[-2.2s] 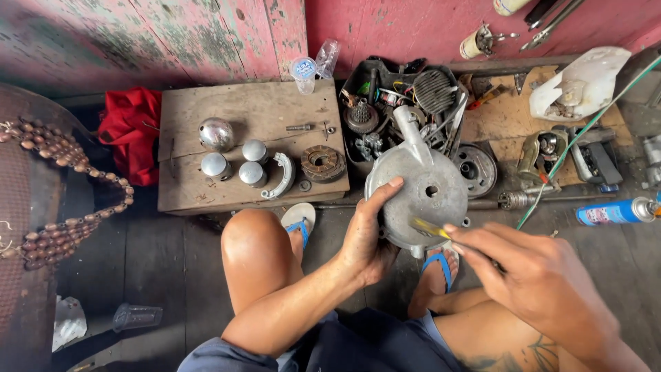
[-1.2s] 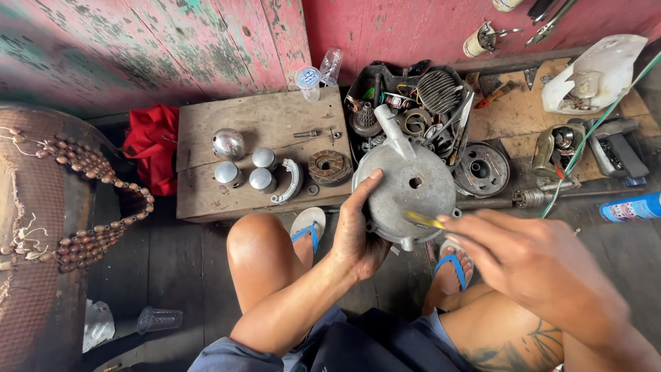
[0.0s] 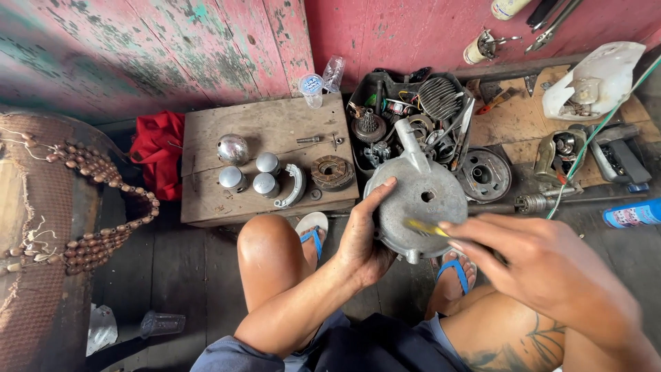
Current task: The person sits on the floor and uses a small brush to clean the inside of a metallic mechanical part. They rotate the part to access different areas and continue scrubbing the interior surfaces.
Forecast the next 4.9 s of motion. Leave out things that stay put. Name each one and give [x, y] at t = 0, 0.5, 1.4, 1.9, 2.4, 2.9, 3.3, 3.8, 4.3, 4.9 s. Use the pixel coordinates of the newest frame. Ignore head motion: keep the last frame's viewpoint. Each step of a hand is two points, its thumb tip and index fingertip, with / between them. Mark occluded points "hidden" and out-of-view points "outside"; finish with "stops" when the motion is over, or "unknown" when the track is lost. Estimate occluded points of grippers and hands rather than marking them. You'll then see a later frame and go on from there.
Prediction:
round gray metal cover with spout: [416, 198] [415, 193] [425, 197] [432, 198] [439, 204] [445, 196] [438, 196] [428, 199] [438, 204] [416, 197]
small yellow-handled wire brush: [443, 232] [429, 248] [466, 244] [473, 249] [471, 246] [477, 255] [465, 238] [464, 239] [467, 238] [461, 250]
left hand: [392, 180]/[411, 181] [385, 176]/[404, 175] [401, 178]/[420, 179] [411, 180]/[425, 179] [418, 184]/[430, 183] [421, 175]/[434, 175] [417, 178]/[434, 178] [408, 182]/[416, 182] [419, 185]/[434, 183] [398, 179]/[417, 180]
right hand: [459, 251]/[442, 228] [450, 266]/[426, 248] [485, 265]/[469, 247] [494, 272]/[478, 253] [497, 272]/[473, 244] [505, 269]/[483, 251] [483, 253]/[474, 244] [480, 257]/[468, 238] [483, 259]/[474, 244] [477, 268]/[464, 252]

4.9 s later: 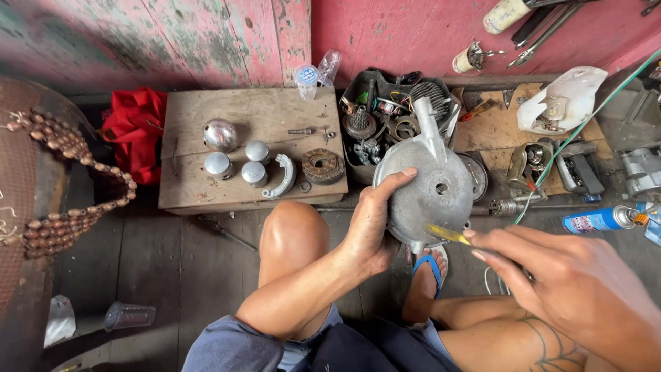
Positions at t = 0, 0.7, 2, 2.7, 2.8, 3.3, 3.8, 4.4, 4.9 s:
small yellow-handled wire brush: [466, 241] [455, 224] [451, 227] [488, 211] [479, 224] [469, 236] [483, 230] [483, 212] [481, 212]
left hand: [411, 170]/[425, 173] [393, 164]/[418, 167] [388, 169]/[414, 175] [386, 167]/[412, 174] [388, 166]/[410, 172] [398, 172]/[411, 175] [408, 182]/[415, 181] [417, 191]/[418, 184] [418, 194]/[418, 185]
right hand: [481, 257]/[469, 243] [474, 240]/[460, 225] [476, 245]/[456, 226] [501, 225]/[493, 216] [497, 242]/[489, 237] [489, 259]/[478, 243] [502, 249]/[492, 241] [502, 244]/[487, 223] [496, 231]/[488, 213]

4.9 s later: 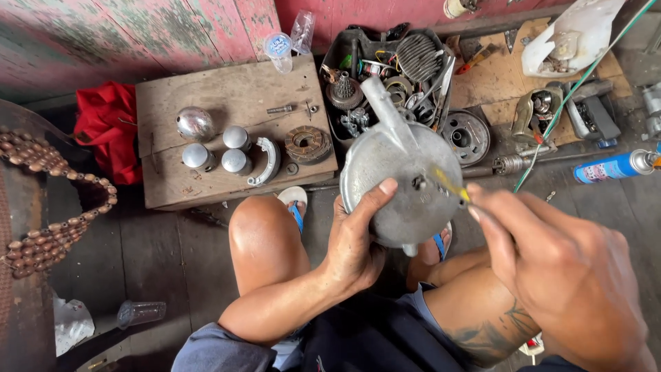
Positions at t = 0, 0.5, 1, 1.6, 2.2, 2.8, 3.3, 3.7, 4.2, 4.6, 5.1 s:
small yellow-handled wire brush: [465, 195] [467, 209] [465, 217] [465, 220] [473, 221] [461, 220] [467, 224] [459, 219] [460, 215] [481, 226] [484, 224]
left hand: [388, 183]/[394, 168] [385, 179]/[391, 165] [393, 184]/[403, 179] [388, 179]/[395, 173] [390, 180]/[396, 174] [390, 180]/[398, 177] [391, 183]/[402, 180] [392, 184]/[401, 177] [393, 183]/[400, 180] [394, 183]/[403, 179] [397, 185]/[406, 185]
right hand: [483, 216]/[473, 196] [495, 228]/[473, 218] [493, 225]/[469, 219] [492, 232]/[469, 221] [502, 228]/[479, 227] [493, 232]/[465, 219] [497, 238]/[472, 224] [490, 227]/[464, 217] [493, 224]/[466, 214] [506, 237]/[488, 229] [508, 238]/[492, 230]

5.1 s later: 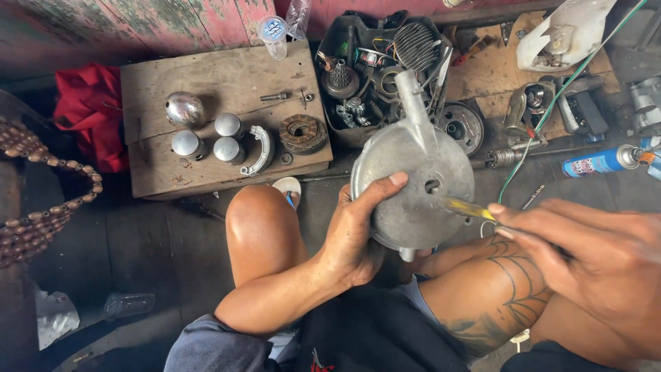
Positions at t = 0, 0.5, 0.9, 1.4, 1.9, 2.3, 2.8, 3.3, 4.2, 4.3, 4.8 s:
round gray metal cover with spout: [414, 182] [409, 177] [416, 187] [420, 187] [414, 186] [417, 191] [411, 183] [408, 181] [399, 178] stops
small yellow-handled wire brush: [489, 215] [485, 219] [485, 240] [485, 231] [489, 228] [464, 217] [459, 213] [470, 214] [491, 218] [474, 213] [475, 217]
left hand: [403, 174]/[409, 174] [393, 174]/[401, 168] [400, 193]/[411, 203] [404, 186]/[410, 181] [398, 181]/[393, 173] [406, 185]/[411, 191] [397, 180]/[404, 175] [393, 172]/[382, 175] [388, 186]/[402, 189] [392, 185]/[402, 204] [390, 185]/[402, 189]
right hand: [512, 229]/[497, 221] [511, 230]/[491, 220] [532, 267]/[494, 236] [509, 245]/[494, 238] [507, 241]/[500, 235] [489, 228]/[471, 218] [479, 222]/[469, 223] [501, 223]/[483, 224] [513, 226]/[505, 227] [497, 220]/[489, 221] [500, 223]/[492, 226]

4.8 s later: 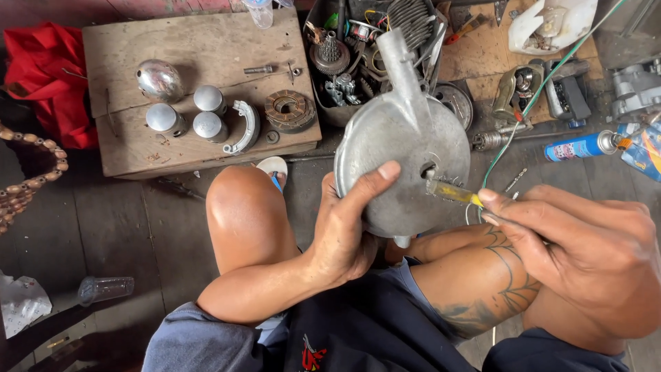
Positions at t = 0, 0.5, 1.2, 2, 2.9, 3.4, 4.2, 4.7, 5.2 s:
round gray metal cover with spout: [404, 159] [403, 157] [394, 156] [383, 146] [387, 145] [384, 144] [389, 152] [379, 142] [390, 146]
small yellow-handled wire brush: [476, 199] [467, 200] [461, 189] [454, 193] [454, 178] [461, 193] [457, 181] [450, 181] [453, 166]
left hand: [392, 165]/[401, 170] [392, 166]/[402, 164] [387, 161]/[396, 174] [371, 157]/[376, 149] [375, 155]/[379, 147] [374, 158]/[378, 155] [378, 160]/[386, 158] [365, 159]/[367, 153] [380, 156]/[387, 156]
right hand: [502, 205]/[494, 209] [490, 211]/[484, 214] [487, 201]/[474, 208] [479, 214]/[467, 202] [475, 204]/[467, 198] [485, 211]/[469, 198] [478, 195]/[476, 199] [463, 197]/[463, 197] [473, 182]/[470, 181]

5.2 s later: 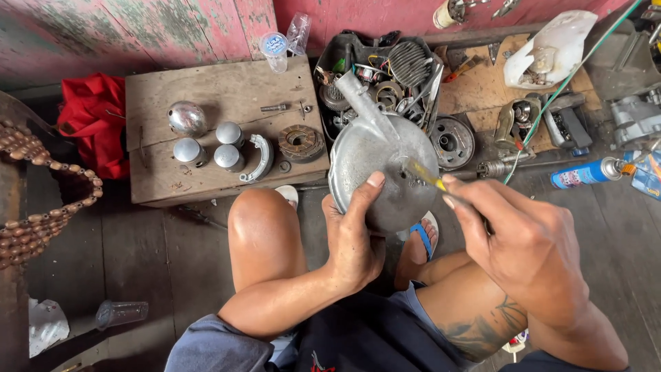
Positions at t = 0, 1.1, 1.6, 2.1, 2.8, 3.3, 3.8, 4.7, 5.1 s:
round gray metal cover with spout: [385, 168] [385, 171] [386, 168] [383, 169] [388, 173] [396, 172] [426, 188] [422, 184] [425, 193]
small yellow-handled wire brush: [441, 185] [444, 195] [451, 199] [448, 201] [455, 205] [495, 206] [605, 213] [525, 217] [480, 224]
left hand: [376, 177]/[383, 177] [376, 178]/[383, 178] [376, 175]/[382, 170] [373, 181]/[378, 172] [373, 176]/[380, 167] [375, 173]/[388, 165] [393, 203]/[409, 190] [395, 182]/[409, 188] [400, 181]/[406, 226]
right hand: [459, 198]/[456, 198] [461, 213]/[454, 204] [469, 214]/[463, 208] [465, 214]/[463, 213] [473, 215]/[467, 216] [511, 212]/[511, 205] [594, 228]/[597, 212] [512, 221]/[521, 193] [483, 228]/[482, 232]

